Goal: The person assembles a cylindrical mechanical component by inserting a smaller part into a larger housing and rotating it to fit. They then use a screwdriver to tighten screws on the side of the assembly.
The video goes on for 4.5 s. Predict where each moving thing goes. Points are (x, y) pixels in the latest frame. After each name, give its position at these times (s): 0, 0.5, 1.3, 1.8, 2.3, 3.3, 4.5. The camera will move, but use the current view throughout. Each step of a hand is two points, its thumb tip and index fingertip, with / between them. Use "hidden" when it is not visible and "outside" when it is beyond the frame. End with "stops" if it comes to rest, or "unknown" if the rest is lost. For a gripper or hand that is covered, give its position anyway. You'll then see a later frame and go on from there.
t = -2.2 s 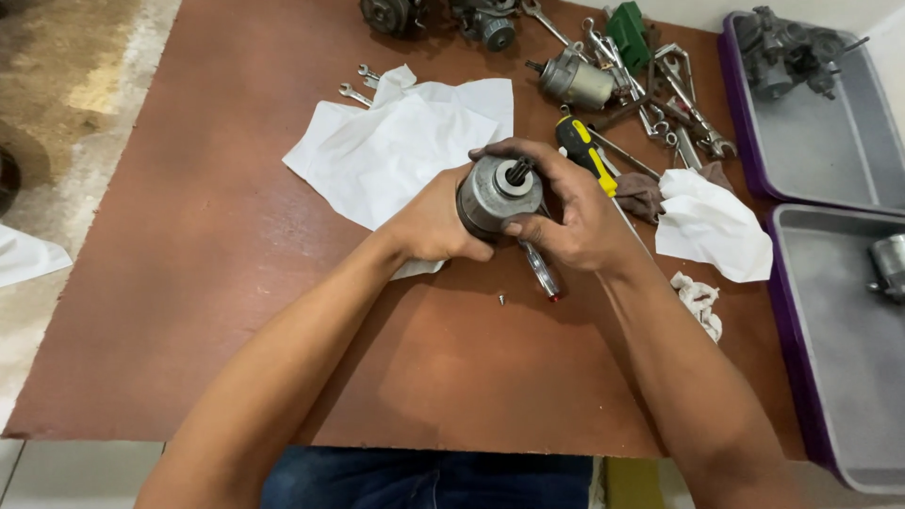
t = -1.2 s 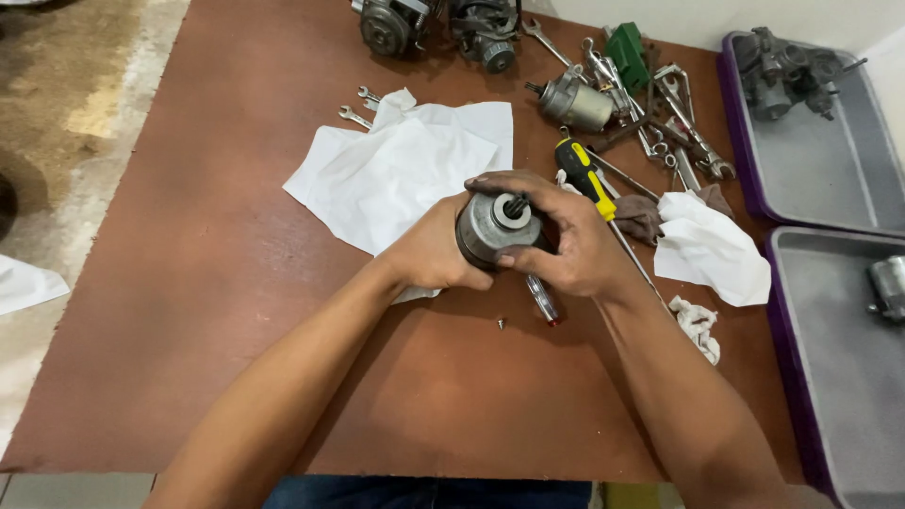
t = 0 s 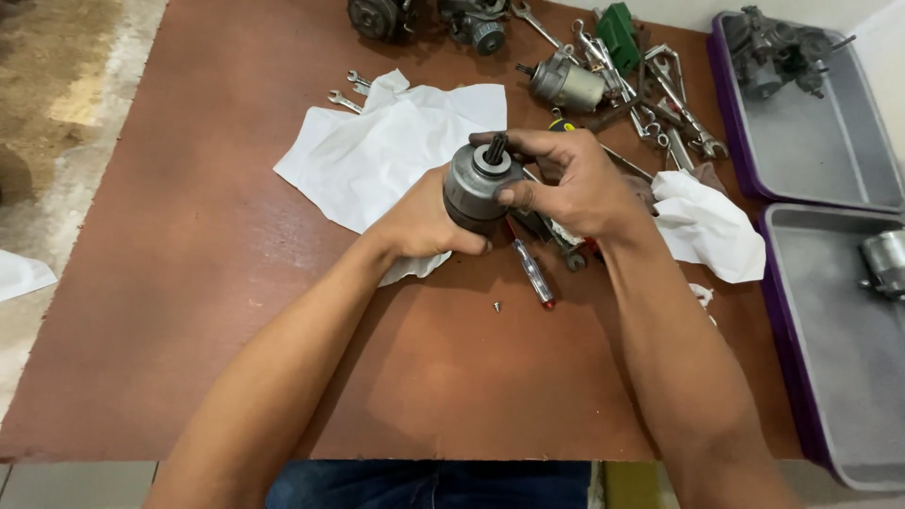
dark cylindrical starter motor body with shaft: (468, 209) (470, 214) (464, 205) (470, 201) (466, 209) (466, 220) (352, 148)
silver motor end cap: (484, 175) (486, 181) (482, 171) (484, 159) (478, 158) (486, 172) (335, 99)
large white paper towel: (382, 153) (382, 153) (382, 153) (382, 153) (382, 153) (382, 153) (445, 210)
left hand: (494, 250)/(492, 199) (488, 252)/(489, 200) (488, 246)/(490, 197) (498, 236)/(487, 192) (495, 238)/(492, 210) (479, 237)/(488, 212) (283, 96)/(383, 109)
right hand: (498, 201)/(481, 144) (500, 206)/(486, 145) (490, 203)/(491, 151) (498, 166)/(498, 147) (503, 175)/(496, 136) (503, 160)/(490, 151) (466, 252)/(456, 229)

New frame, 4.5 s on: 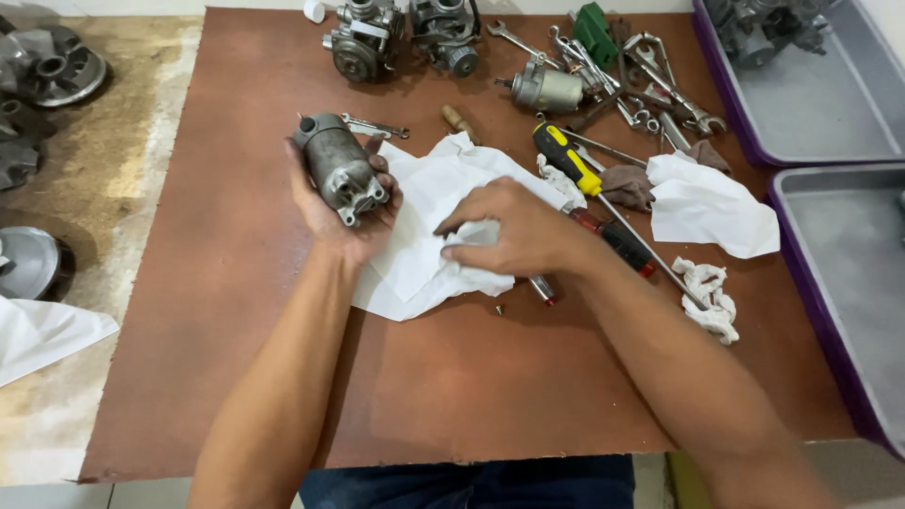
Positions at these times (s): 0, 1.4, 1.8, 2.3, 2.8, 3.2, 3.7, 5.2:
dark cylindrical starter motor body with shaft: (346, 177) (396, 214) (416, 220) (421, 222) (430, 228) (424, 228) (423, 229) (437, 235)
silver motor end cap: (324, 137) (392, 161) (422, 167) (429, 171) (507, 65) (528, 76) (524, 89) (515, 116)
large white paper towel: (431, 219) (435, 188) stops
left hand: (278, 143)/(370, 137) (347, 156)/(424, 173) (400, 177)/(433, 173) (401, 179)/(443, 176) (424, 195)/(452, 190) (405, 184)/(444, 194) (404, 183)/(445, 197) (449, 255)/(444, 222)
right hand: (456, 255)/(444, 235) (579, 185)/(573, 175) (517, 179)/(511, 158) (410, 175)/(429, 160) (529, 53)/(505, 34) (576, 32)/(510, 41) (569, 45)/(504, 68) (548, 102)/(500, 93)

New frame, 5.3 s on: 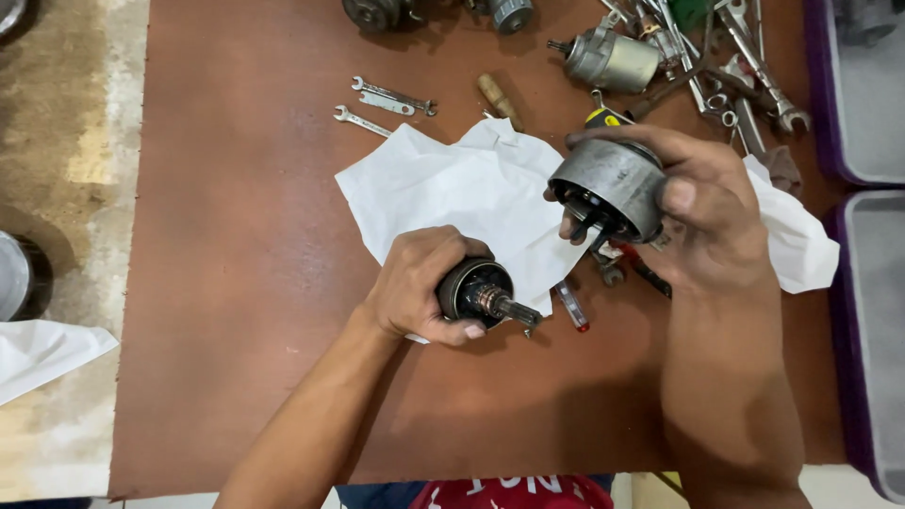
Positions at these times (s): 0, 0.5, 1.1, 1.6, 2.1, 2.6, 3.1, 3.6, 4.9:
dark cylindrical starter motor body with shaft: (475, 291) (465, 271) (463, 281) (471, 284) (476, 282) (471, 278) (473, 283) (474, 277) (476, 294)
silver motor end cap: (609, 189) (611, 207) (570, 241) (615, 281) (594, 282) (618, 268) (607, 256) (604, 265) (540, 325)
left hand: (490, 327)/(482, 266) (447, 267)/(472, 245) (451, 280)/(479, 251) (467, 309)/(485, 252) (468, 306)/(491, 254) (457, 295)/(485, 251) (452, 307)/(485, 256) (468, 294)/(485, 250) (493, 331)/(485, 270)
right hand: (671, 201)/(592, 137) (665, 201)/(621, 147) (604, 236)/(577, 185) (643, 305)/(620, 215) (640, 289)/(586, 222) (648, 320)/(605, 198) (631, 313)/(629, 194) (617, 314)/(637, 218) (531, 373)/(557, 315)

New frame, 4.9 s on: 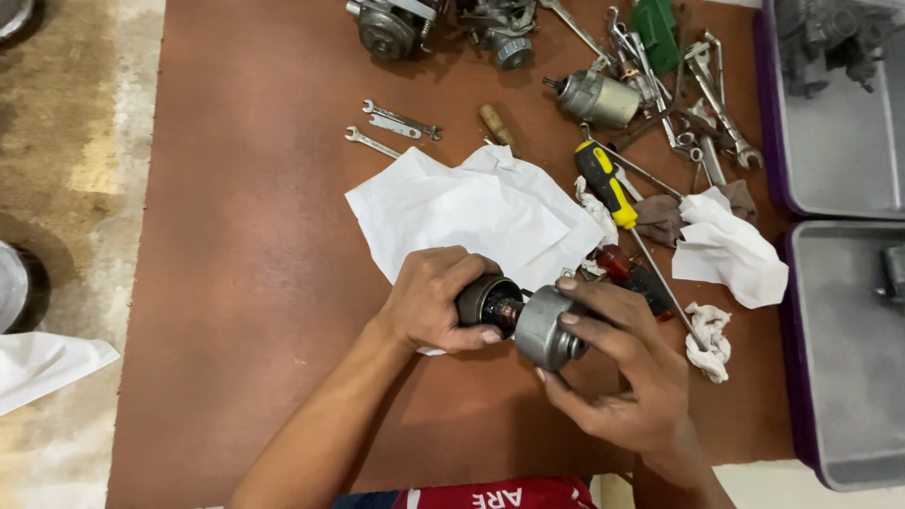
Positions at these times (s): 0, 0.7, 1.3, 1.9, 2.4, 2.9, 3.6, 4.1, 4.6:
dark cylindrical starter motor body with shaft: (486, 301) (489, 304) (492, 312) (495, 312) (495, 317) (497, 316) (489, 288) (461, 271) (470, 282)
silver motor end cap: (549, 328) (546, 326) (544, 335) (540, 333) (528, 331) (530, 328) (528, 288) (460, 212) (475, 227)
left hand: (503, 335)/(493, 280) (507, 336)/(496, 282) (509, 350)/(497, 286) (511, 349)/(500, 289) (518, 350)/(501, 293) (515, 353)/(498, 294) (520, 326)/(496, 260) (408, 200)/(478, 241) (402, 198)/(495, 234)
right hand: (538, 371)/(566, 319) (543, 372)/(565, 312) (547, 376)/(576, 310) (537, 372)/(566, 319) (532, 374)/(555, 320) (525, 371)/(555, 320) (519, 330)/(577, 262) (453, 340)/(507, 192) (456, 337)/(492, 211)

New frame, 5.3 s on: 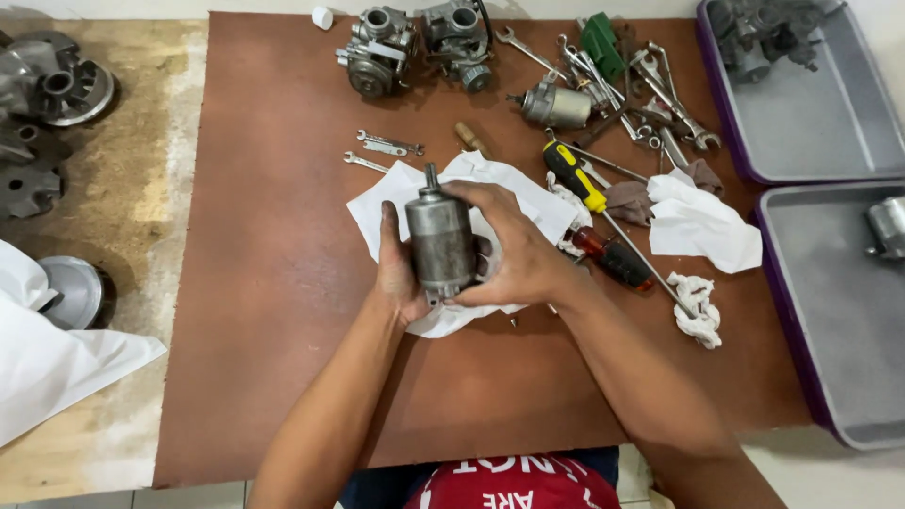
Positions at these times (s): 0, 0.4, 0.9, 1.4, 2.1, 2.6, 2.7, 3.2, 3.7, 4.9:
dark cylindrical starter motor body with shaft: (444, 260) (415, 248) (384, 235) stops
silver motor end cap: (436, 212) (404, 204) (367, 199) (370, 197) (355, 204) (361, 199) (362, 201) (353, 204) (354, 203) (360, 203)
red and black screwdriver: (614, 257) (614, 257) (614, 257) (614, 257) (614, 257) (621, 251) (599, 242) (590, 240) (630, 262) (630, 262)
long thin metal bolt: hidden hidden hidden hidden hidden hidden hidden (566, 269) (568, 267) (586, 314)
left hand: (380, 202)/(464, 216) (366, 204)/(447, 210) (333, 209)/(401, 202) (336, 210)/(402, 202) (324, 218)/(384, 206) (329, 217)/(390, 202) (333, 216)/(392, 203) (318, 216)/(385, 204) (322, 217)/(388, 205) (328, 211)/(388, 206)
right hand: (445, 301)/(447, 186) (524, 250)/(539, 176) (550, 316)/(558, 293) (541, 313)/(547, 299) (597, 294)/(599, 281) (621, 258)/(627, 235) (606, 265)/(608, 252) (567, 283)/(574, 273) (582, 286)/(590, 268) (607, 352)/(600, 336)

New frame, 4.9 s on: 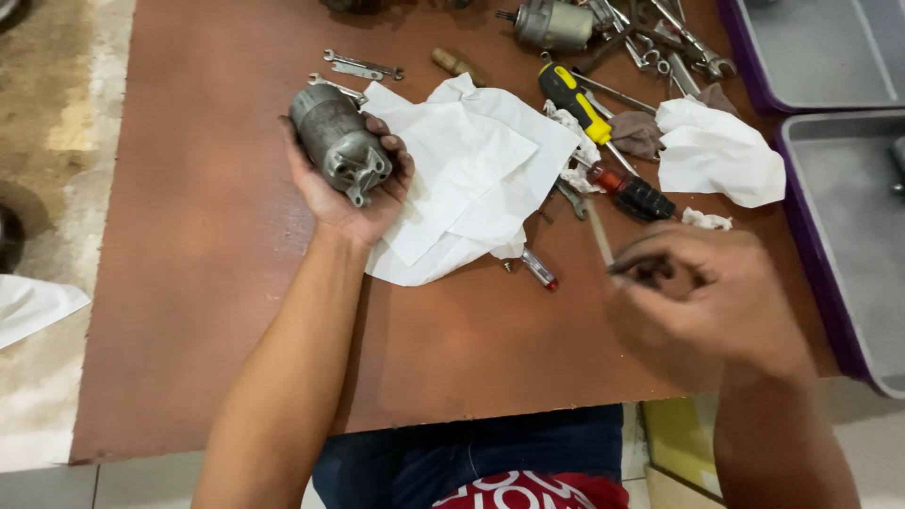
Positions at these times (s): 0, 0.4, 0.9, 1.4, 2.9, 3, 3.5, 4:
dark cylindrical starter motor body with shaft: (346, 151) (346, 157) (352, 157) (354, 159) (367, 162) stops
long thin metal bolt: (600, 238) (433, 232) (412, 234) (409, 220) (419, 212) (416, 215) (411, 210) (411, 208)
left hand: (281, 120)/(357, 117) (279, 127)/(360, 119) (283, 126)/(366, 121) (284, 127)/(367, 122) (289, 130)/(378, 126) stops
right hand: (626, 282)/(617, 262) (471, 283)/(461, 271) (446, 277)/(430, 269) (437, 244)/(429, 236) (407, 210)/(423, 218) (402, 211)/(428, 200) (403, 209)/(428, 211) (400, 213)/(427, 212)

